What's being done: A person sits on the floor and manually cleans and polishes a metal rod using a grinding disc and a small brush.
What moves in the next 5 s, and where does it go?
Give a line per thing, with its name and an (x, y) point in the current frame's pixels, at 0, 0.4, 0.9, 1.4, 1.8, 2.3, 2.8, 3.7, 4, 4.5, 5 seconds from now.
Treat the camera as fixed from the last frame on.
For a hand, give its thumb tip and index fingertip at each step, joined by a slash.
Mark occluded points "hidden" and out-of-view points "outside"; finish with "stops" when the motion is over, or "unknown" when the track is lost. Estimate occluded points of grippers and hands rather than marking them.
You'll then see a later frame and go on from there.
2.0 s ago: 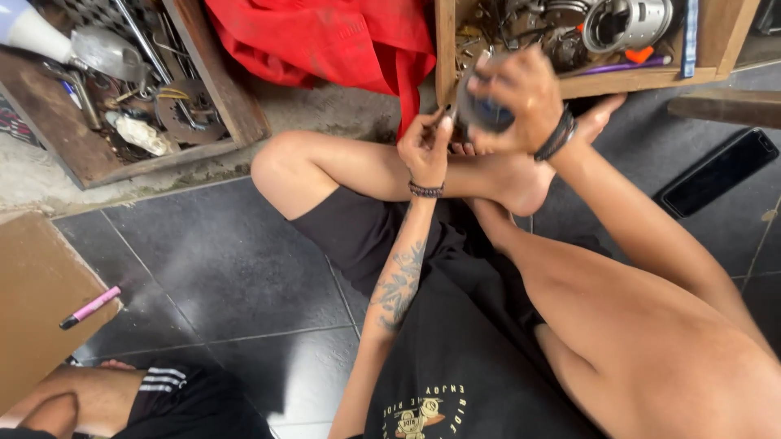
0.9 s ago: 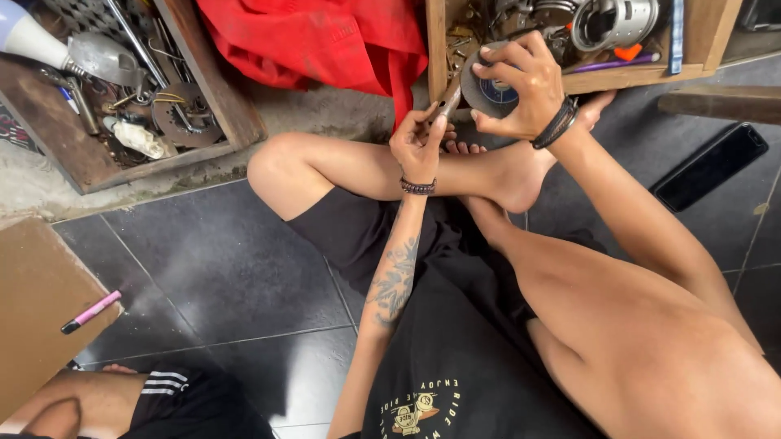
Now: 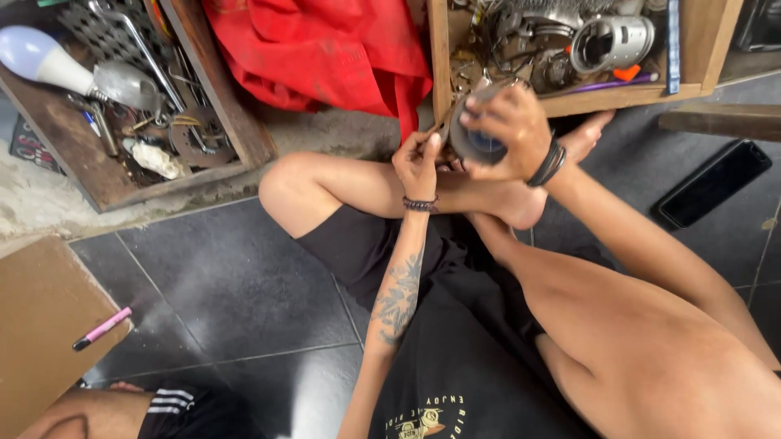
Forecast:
grinding disc with blue label: (483, 127) (500, 91) (517, 88) (546, 69) (546, 69) (546, 69) (546, 69) (485, 28) (454, 41) (474, 76) (475, 98)
small blue brush: (672, 46) (672, 46) (672, 46) (675, 34) (502, 94) (482, 115) (658, 40) stops
left hand: (434, 136)/(437, 136) (433, 145)/(436, 144) (426, 140)/(431, 141) (428, 142)/(432, 138) (433, 145)/(432, 137) (448, 153)/(437, 141) (437, 149)/(430, 140) (420, 138)/(428, 139) (423, 139)/(429, 140) (417, 136)/(430, 128) (442, 146)/(439, 133)
right hand: (469, 145)/(470, 106) (479, 130)/(481, 96) (522, 125)/(530, 82) (672, 43)/(683, 38) (539, 109)/(536, 114) (543, 98)/(527, 100) (604, 61)/(622, 11) (497, 55)/(492, 49) (475, 52)/(475, 53) (508, 80)/(501, 74) (454, 130)/(473, 94)

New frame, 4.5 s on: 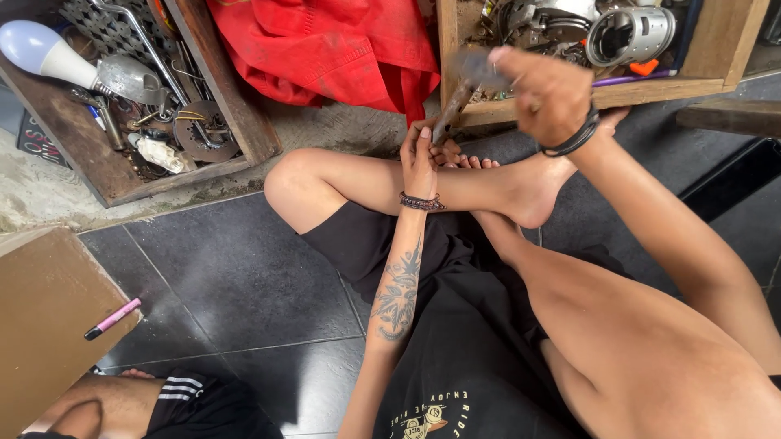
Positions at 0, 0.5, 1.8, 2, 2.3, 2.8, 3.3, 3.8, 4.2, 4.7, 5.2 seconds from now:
rusty metal rod with holes: (453, 110) (456, 129) (464, 108) (464, 109) (463, 104) (462, 119) (460, 106) (460, 133) (459, 129) (466, 107) (465, 108)
grinding disc with blue label: (483, 68) (484, 90) (488, 111) (489, 109) (492, 113) (529, 70) (523, 99) (490, 128) (500, 102) (554, 78) (535, 106)
left hand: (423, 129)/(437, 121) (449, 139)/(446, 126) (461, 145)/(448, 128) (457, 147)/(455, 140) (455, 139)/(458, 141) (436, 146)/(444, 152) (447, 145)/(443, 137) (442, 145)/(450, 150) (444, 144)/(448, 138) (444, 145)/(445, 125) (445, 145)/(446, 124)
right hand: (519, 73)/(512, 67) (462, 125)/(482, 87) (475, 147)/(469, 96) (473, 144)/(468, 96) (470, 146)/(471, 96) (514, 99)/(508, 46) (498, 133)/(500, 87) (471, 153)/(474, 117) (485, 126)/(483, 89) (634, 40)/(539, 36) (595, 60)/(550, 55)

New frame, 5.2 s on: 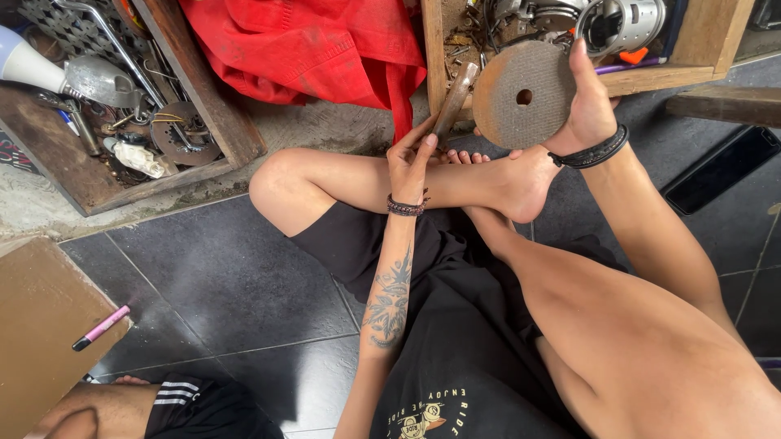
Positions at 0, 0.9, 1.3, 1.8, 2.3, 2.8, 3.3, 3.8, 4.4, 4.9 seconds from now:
rusty metal rod with holes: (454, 100) (442, 114) (433, 132) (435, 123) (426, 108) (437, 103) (423, 108) (427, 114) (438, 111) (438, 120)
grinding disc with blue label: (525, 96) (463, 120) (461, 107) (473, 106) (667, 164) (544, 133) (479, 91) (475, 100) (469, 116) (479, 104)
left hand: (435, 140)/(435, 118) (426, 138)/(433, 124) (425, 130)/(431, 117) (427, 134)/(427, 116) (400, 136)/(408, 117) (409, 129)/(417, 110) (412, 128)/(415, 109) (422, 128)/(422, 113) (424, 130)/(427, 116) (431, 133)/(429, 115)
right hand: (585, 47)/(539, 43) (451, 163)/(444, 123) (441, 156)/(463, 117) (448, 141)/(449, 96) (636, 168)/(666, 136) (516, 162)/(538, 109) (452, 133)/(460, 83) (456, 133)/(467, 92) (448, 140)/(464, 100) (451, 139)/(464, 96)

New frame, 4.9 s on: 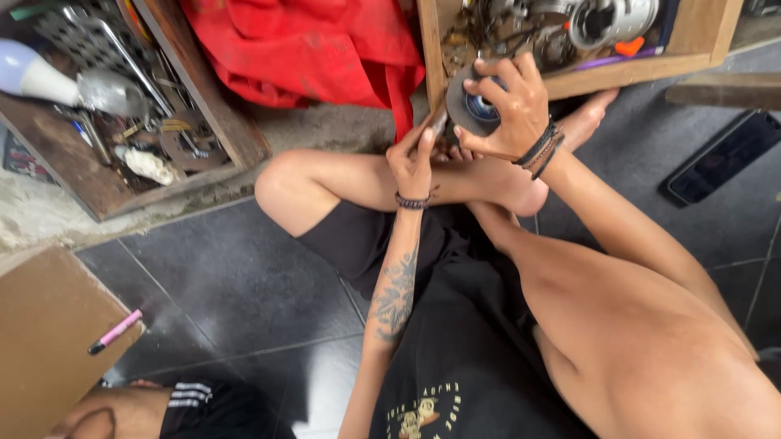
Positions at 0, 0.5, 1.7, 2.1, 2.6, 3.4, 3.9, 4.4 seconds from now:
grinding disc with blue label: (478, 102) (478, 96) (487, 100) (466, 120) (463, 118) (476, 99) (473, 106) (475, 100)
right hand: (452, 137)/(463, 95) (456, 132)/(468, 92) (467, 127)/(473, 78) (457, 139)/(450, 96) (450, 147)/(452, 108) (464, 122)/(463, 89) (463, 131)/(457, 92) (460, 136)/(456, 96)

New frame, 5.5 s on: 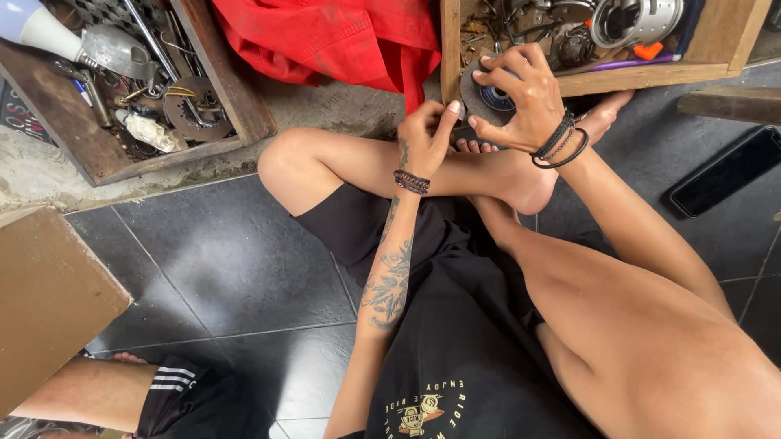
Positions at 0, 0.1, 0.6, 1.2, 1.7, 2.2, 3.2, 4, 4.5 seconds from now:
grinding disc with blue label: (493, 91) (491, 94) (479, 100) (484, 99) (483, 105) (486, 104) (495, 99) (493, 94) (501, 70)
left hand: (455, 109)/(453, 125) (448, 100)/(457, 132) (433, 104)/(448, 134) (435, 112)/(449, 142) (444, 116)/(458, 136) (452, 119)/(456, 141) (445, 119)/(452, 146) (431, 111)/(448, 128) (430, 108)/(442, 137)
right hand: (469, 120)/(478, 81) (465, 122)/(477, 81) (464, 133)/(467, 93) (468, 123)/(473, 86) (476, 128)/(473, 90) (479, 121)/(477, 86) (481, 124)/(476, 89) (472, 131)/(472, 92) (480, 115)/(481, 77)

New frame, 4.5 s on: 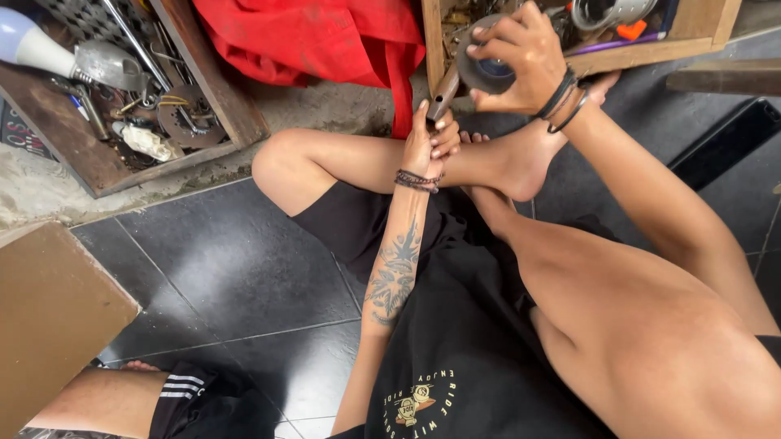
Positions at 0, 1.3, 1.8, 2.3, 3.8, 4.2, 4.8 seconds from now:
rusty metal rod with holes: (445, 93) (451, 90) (442, 109) (445, 91) (445, 91) (443, 103) (446, 96)
grinding disc with blue label: (489, 59) (508, 34) (479, 87) (512, 29) (475, 96) (486, 73) (487, 66)
left hand: (423, 101)/(437, 129) (437, 123)/(448, 140) (443, 120)/(426, 116) (436, 121)/(424, 105) (435, 115)/(444, 126) (444, 116)/(436, 113) (440, 114)/(437, 109)
right hand: (472, 105)/(470, 67) (489, 58)/(494, 14) (465, 111)/(460, 70) (515, 51)/(511, 7) (463, 124)/(458, 83) (474, 107)/(469, 64) (472, 101)/(470, 55)

